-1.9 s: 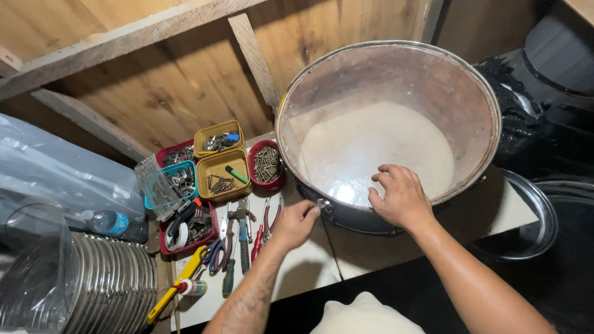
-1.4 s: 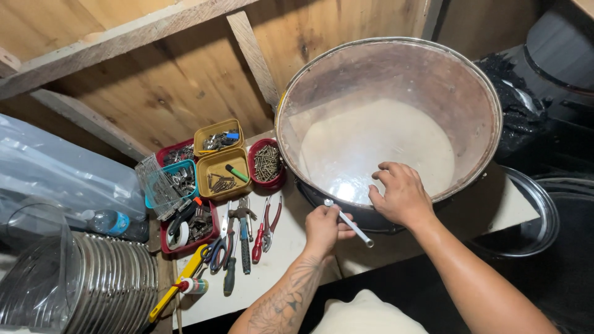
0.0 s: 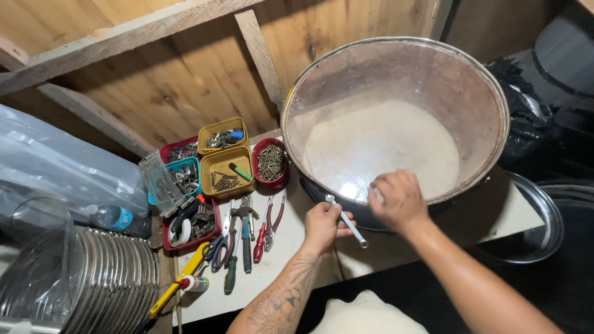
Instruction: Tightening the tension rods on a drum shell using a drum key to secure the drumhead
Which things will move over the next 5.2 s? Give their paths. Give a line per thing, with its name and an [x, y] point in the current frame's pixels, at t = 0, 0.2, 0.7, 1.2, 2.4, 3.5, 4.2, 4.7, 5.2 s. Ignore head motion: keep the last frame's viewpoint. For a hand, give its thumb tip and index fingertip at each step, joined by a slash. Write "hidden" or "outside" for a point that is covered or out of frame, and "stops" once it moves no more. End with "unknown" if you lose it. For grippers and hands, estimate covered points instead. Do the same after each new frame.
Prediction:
silver socket wrench (drum key): [348, 223] [345, 216] [334, 216] [352, 245] [354, 244] [346, 245] [335, 216] [342, 242] [367, 233]
left hand: [339, 206]/[340, 208] [339, 203]/[343, 207] [335, 217]/[326, 221] [348, 225]/[347, 225] [348, 225]/[347, 223] [344, 227]/[345, 225] [336, 220]/[337, 219] [340, 221]/[342, 221] [351, 217]/[356, 219]
right hand: [369, 193]/[372, 190] [356, 213]/[360, 202] [378, 233]/[376, 219] [374, 196]/[377, 184] [382, 199]/[377, 182] stops

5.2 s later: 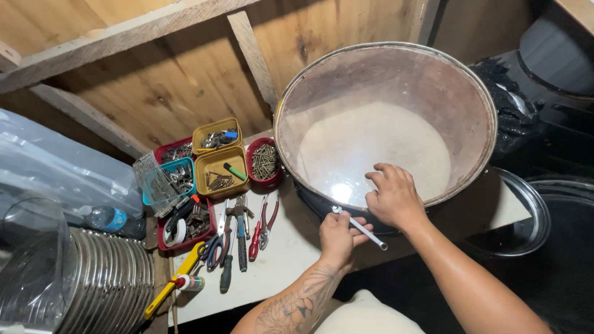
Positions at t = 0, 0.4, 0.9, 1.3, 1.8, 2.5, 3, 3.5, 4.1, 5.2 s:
silver socket wrench (drum key): [360, 228] [352, 235] [326, 210] [357, 230] [327, 208] [357, 230] [329, 211] [333, 238] [355, 232] [329, 232]
left hand: [343, 213]/[348, 215] [343, 213]/[344, 218] [330, 214]/[328, 214] [343, 212]/[347, 214] [331, 211]/[324, 216] [344, 212]/[348, 213] [332, 214]/[334, 218] [333, 216]/[337, 217] [340, 210]/[346, 214] [333, 213]/[339, 218]

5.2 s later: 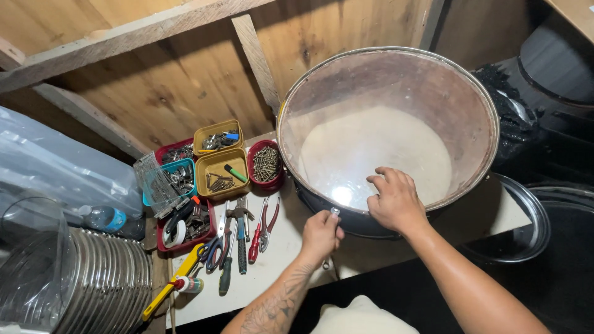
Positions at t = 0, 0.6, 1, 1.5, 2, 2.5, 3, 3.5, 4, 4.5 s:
silver socket wrench (drum key): [330, 237] [328, 217] [355, 237] [360, 230] [346, 237] [328, 213] [361, 229] [329, 211] [337, 238] [358, 231]
left hand: [335, 217]/[341, 222] [332, 221]/[334, 219] [344, 218]/[349, 218] [344, 214]/[351, 216] [342, 217]/[348, 220] [329, 217]/[326, 218] [346, 213]/[349, 215] [330, 214]/[326, 214] [337, 219]/[339, 218] [345, 213]/[350, 215]

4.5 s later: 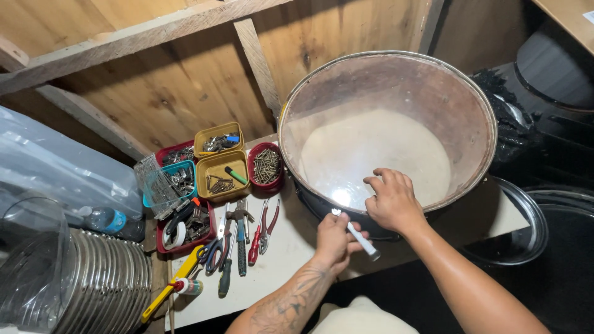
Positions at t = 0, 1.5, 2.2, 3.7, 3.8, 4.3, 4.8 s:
silver socket wrench (drum key): [356, 234] [327, 218] [342, 238] [339, 237] [348, 236] [328, 218] [328, 214]
left hand: [344, 215]/[349, 218] [332, 216]/[334, 219] [338, 219]/[342, 218] [336, 219]/[340, 220] [340, 217]/[344, 218] [334, 216]/[337, 221] [329, 218]/[332, 217]

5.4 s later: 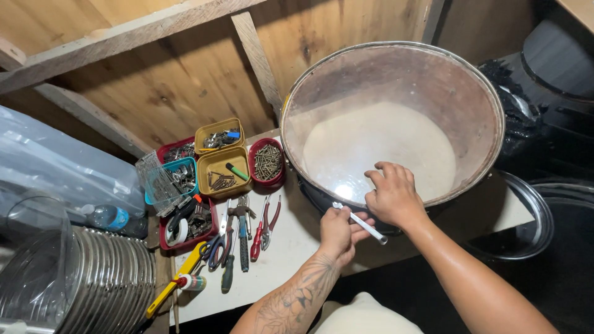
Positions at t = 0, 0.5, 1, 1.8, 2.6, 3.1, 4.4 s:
silver socket wrench (drum key): [361, 224] [328, 204] [343, 233] [329, 206] [359, 225] [341, 231] hidden
left hand: [346, 209]/[350, 209] [330, 207]/[321, 211] [339, 213]/[343, 213] [331, 208]/[325, 211] [343, 210]/[349, 210] [338, 207]/[345, 212] unknown
right hand: [375, 195]/[369, 176] [374, 194]/[368, 176] [374, 195]/[368, 176] [374, 195]/[368, 176] [374, 194]/[368, 175] [374, 194]/[368, 176] [354, 222]/[362, 202]

